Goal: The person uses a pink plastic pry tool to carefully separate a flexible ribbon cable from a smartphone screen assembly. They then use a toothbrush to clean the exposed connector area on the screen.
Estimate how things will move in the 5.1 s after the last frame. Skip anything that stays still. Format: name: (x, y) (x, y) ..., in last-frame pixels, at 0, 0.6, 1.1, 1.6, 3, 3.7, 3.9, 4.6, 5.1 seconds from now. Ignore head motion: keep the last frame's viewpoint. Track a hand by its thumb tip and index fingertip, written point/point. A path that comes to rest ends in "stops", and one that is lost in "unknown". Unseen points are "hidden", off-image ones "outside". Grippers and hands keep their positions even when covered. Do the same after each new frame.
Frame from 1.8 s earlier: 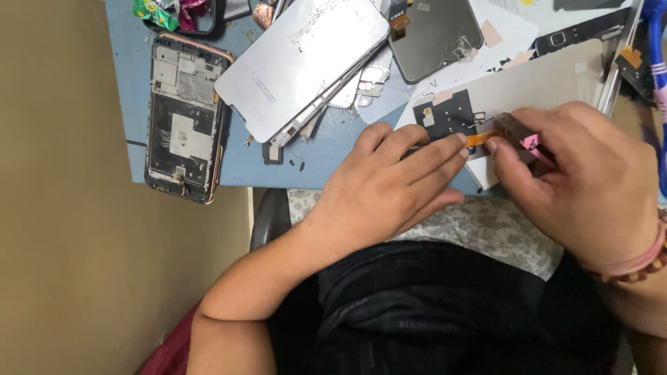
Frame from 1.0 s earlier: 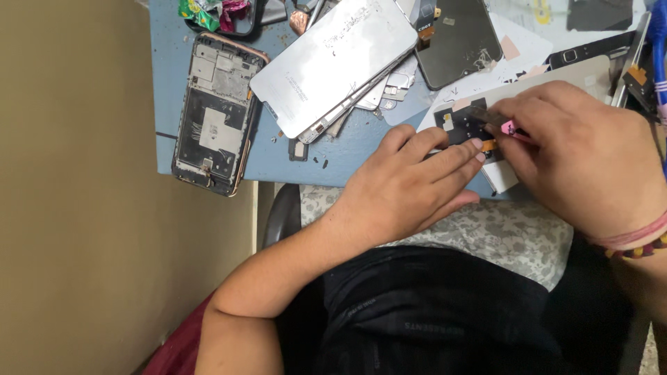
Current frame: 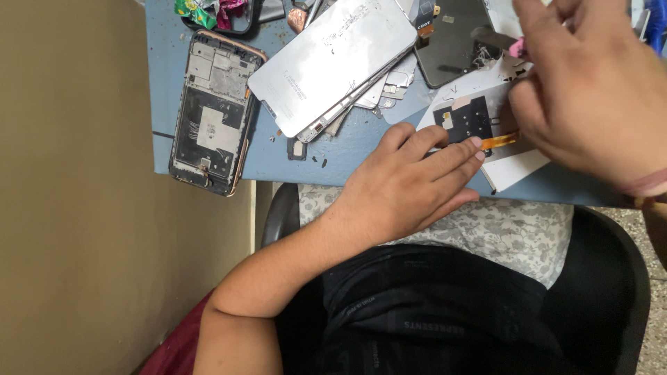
pink utility knife: (520, 49) (488, 58) (518, 90) stops
blue and pink toothbrush: (659, 36) hidden hidden hidden (622, 184) (570, 175) (565, 186) (595, 181) outside
left hand: (475, 200)/(478, 154) (474, 199)/(477, 153) (475, 196)/(482, 146) (473, 208)/(482, 148) (469, 209)/(488, 138) (478, 211)/(494, 135) (482, 213)/(496, 135) (481, 208)/(499, 143) (494, 206)/(496, 150)
right hand: (528, 76)/outside (495, 71)/(482, 16) (609, 75)/(614, 59) (625, 94)/(623, 94) (600, 185)/(601, 164) (566, 214)/(566, 176) (561, 222)/(561, 181) (586, 196)/(600, 167) (638, 200)/(649, 195)

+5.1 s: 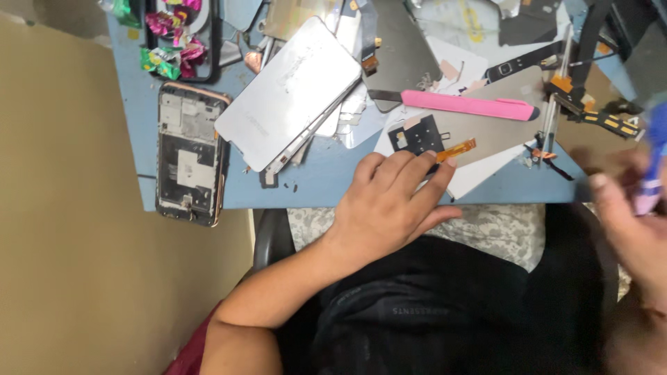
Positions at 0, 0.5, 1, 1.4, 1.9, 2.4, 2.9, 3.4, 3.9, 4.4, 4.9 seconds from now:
blue and pink toothbrush: (650, 185) (642, 180) (634, 175) (593, 199) (596, 204) (598, 201) (592, 202) (590, 206) (581, 204) (535, 208) (515, 203)
left hand: (455, 214)/(448, 163) (455, 214)/(449, 165) (459, 213)/(450, 167) (485, 272)/(484, 252) (459, 144)/(454, 126) (473, 105)/(468, 87) (479, 103)/(474, 84) (475, 115)/(470, 96) (452, 159)/(448, 140) (478, 268)/(485, 222) (360, 176)/(347, 145)
right hand: (601, 188)/(611, 182) (637, 152)/(662, 127) (577, 172)/(595, 157) (549, 205)/(559, 177) (556, 210)/(564, 183) (556, 202)/(564, 177) (552, 204)/(562, 178) (554, 208)/(563, 185) (551, 210)/(560, 184) (529, 218)/(526, 193) (507, 214)/(504, 191)

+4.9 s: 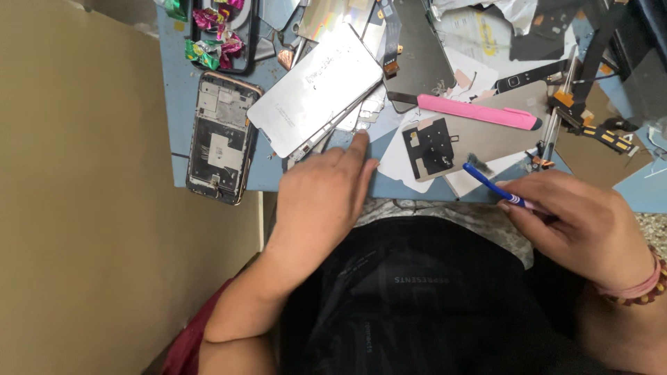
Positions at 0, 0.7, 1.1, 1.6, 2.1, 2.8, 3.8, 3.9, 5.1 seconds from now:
blue and pink toothbrush: (518, 201) (515, 198) (517, 195) (519, 193) (482, 190) (509, 174) (486, 179) stops
small narrow circuit board: hidden hidden hidden (352, 141) (348, 144) (417, 166) (429, 152) stops
left hand: (375, 165)/(365, 134) (364, 147)/(352, 128) (357, 150)/(352, 130) (353, 152)/(342, 163) (346, 158)/(335, 161) (417, 170)/(404, 170) (425, 198)/(423, 160) (427, 198)/(424, 159) (431, 204)/(424, 163)
right hand: (509, 211)/(508, 189) (507, 209)/(508, 187) (509, 207)/(508, 183) (509, 204)/(511, 182) (478, 198)/(472, 175) (494, 187)/(506, 157) (489, 195)/(482, 173) (487, 200)/(479, 177) (495, 199)/(484, 176)

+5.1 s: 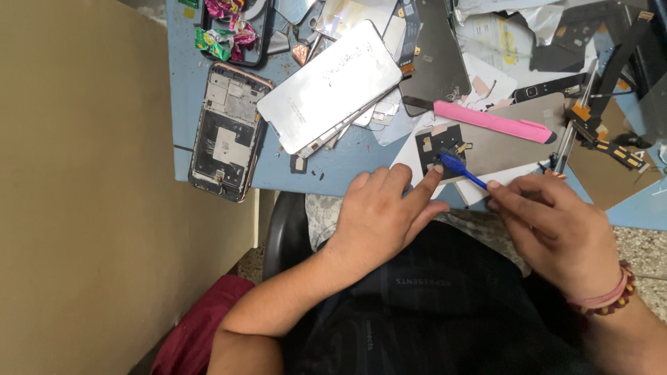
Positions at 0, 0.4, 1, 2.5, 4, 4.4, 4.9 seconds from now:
blue and pink toothbrush: (497, 193) (515, 179) (506, 184) (503, 186) (564, 106) (559, 100) (530, 115)
left hand: (442, 212)/(439, 170) (441, 210)/(439, 170) (440, 210)/(440, 170) (444, 207)/(451, 174) (450, 180)/(448, 166) stops
right hand: (505, 210)/(496, 187) (513, 194)/(510, 169) (508, 201)/(505, 177) (501, 199)/(498, 174) (562, 128)/(576, 110) (556, 120)/(572, 99) (556, 133)/(571, 108)

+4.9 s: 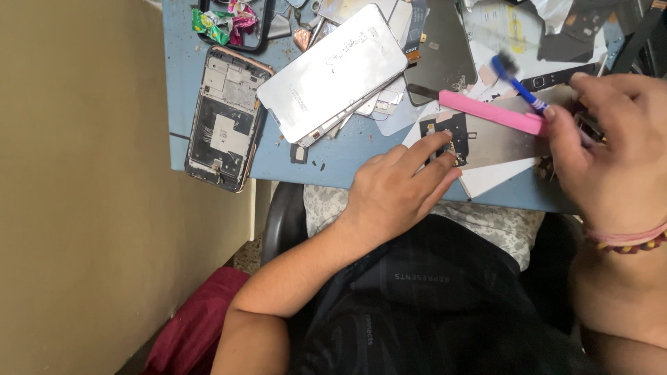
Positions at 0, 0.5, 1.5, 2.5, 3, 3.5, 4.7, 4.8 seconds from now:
pink utility knife: (493, 111) (493, 115) (605, 147) (539, 196) (543, 196) (576, 225) (530, 221) (528, 222)
right hand: (564, 127)/(581, 101) (507, 137)/(514, 121) (579, 152)/(599, 131) (517, 188)/(530, 160) (532, 180)/(544, 128) (587, 198)/(560, 138) (474, 193)/(484, 184) (472, 194)/(482, 186)

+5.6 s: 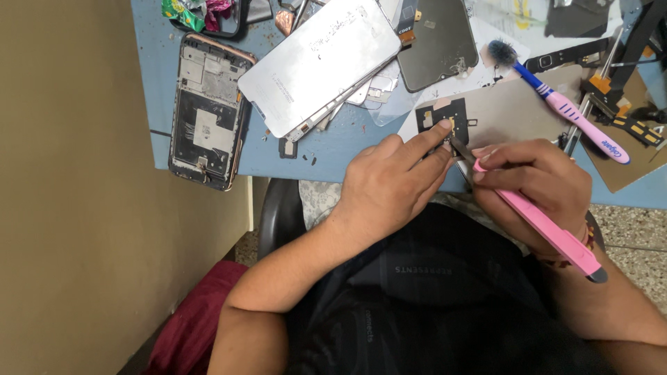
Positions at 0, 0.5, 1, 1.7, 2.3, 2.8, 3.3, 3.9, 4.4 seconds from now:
pink utility knife: (532, 214) (544, 207) (546, 195) (567, 200) (587, 192) (584, 197) (588, 187) (589, 183) (585, 175)
small narrow circuit board: (451, 135) (451, 135) (451, 135) (451, 135) (451, 135) (435, 140) (442, 145) (448, 143) (446, 142)
left hand: (447, 165)/(446, 150) (448, 167)/(447, 154) (540, 237)/(551, 204) outside/(559, 350) (454, 217)/(451, 201) (449, 178)/(444, 153) (445, 171)/(444, 153) (437, 170)/(443, 152) (436, 169)/(445, 149)
right hand: (471, 181)/(480, 176) (477, 179)/(486, 174) (486, 180)/(496, 172) (492, 174)/(503, 169) (510, 165)/(527, 159) (501, 170)/(518, 161) (506, 159)/(512, 152) (493, 157)/(511, 154) (493, 148)/(512, 147)

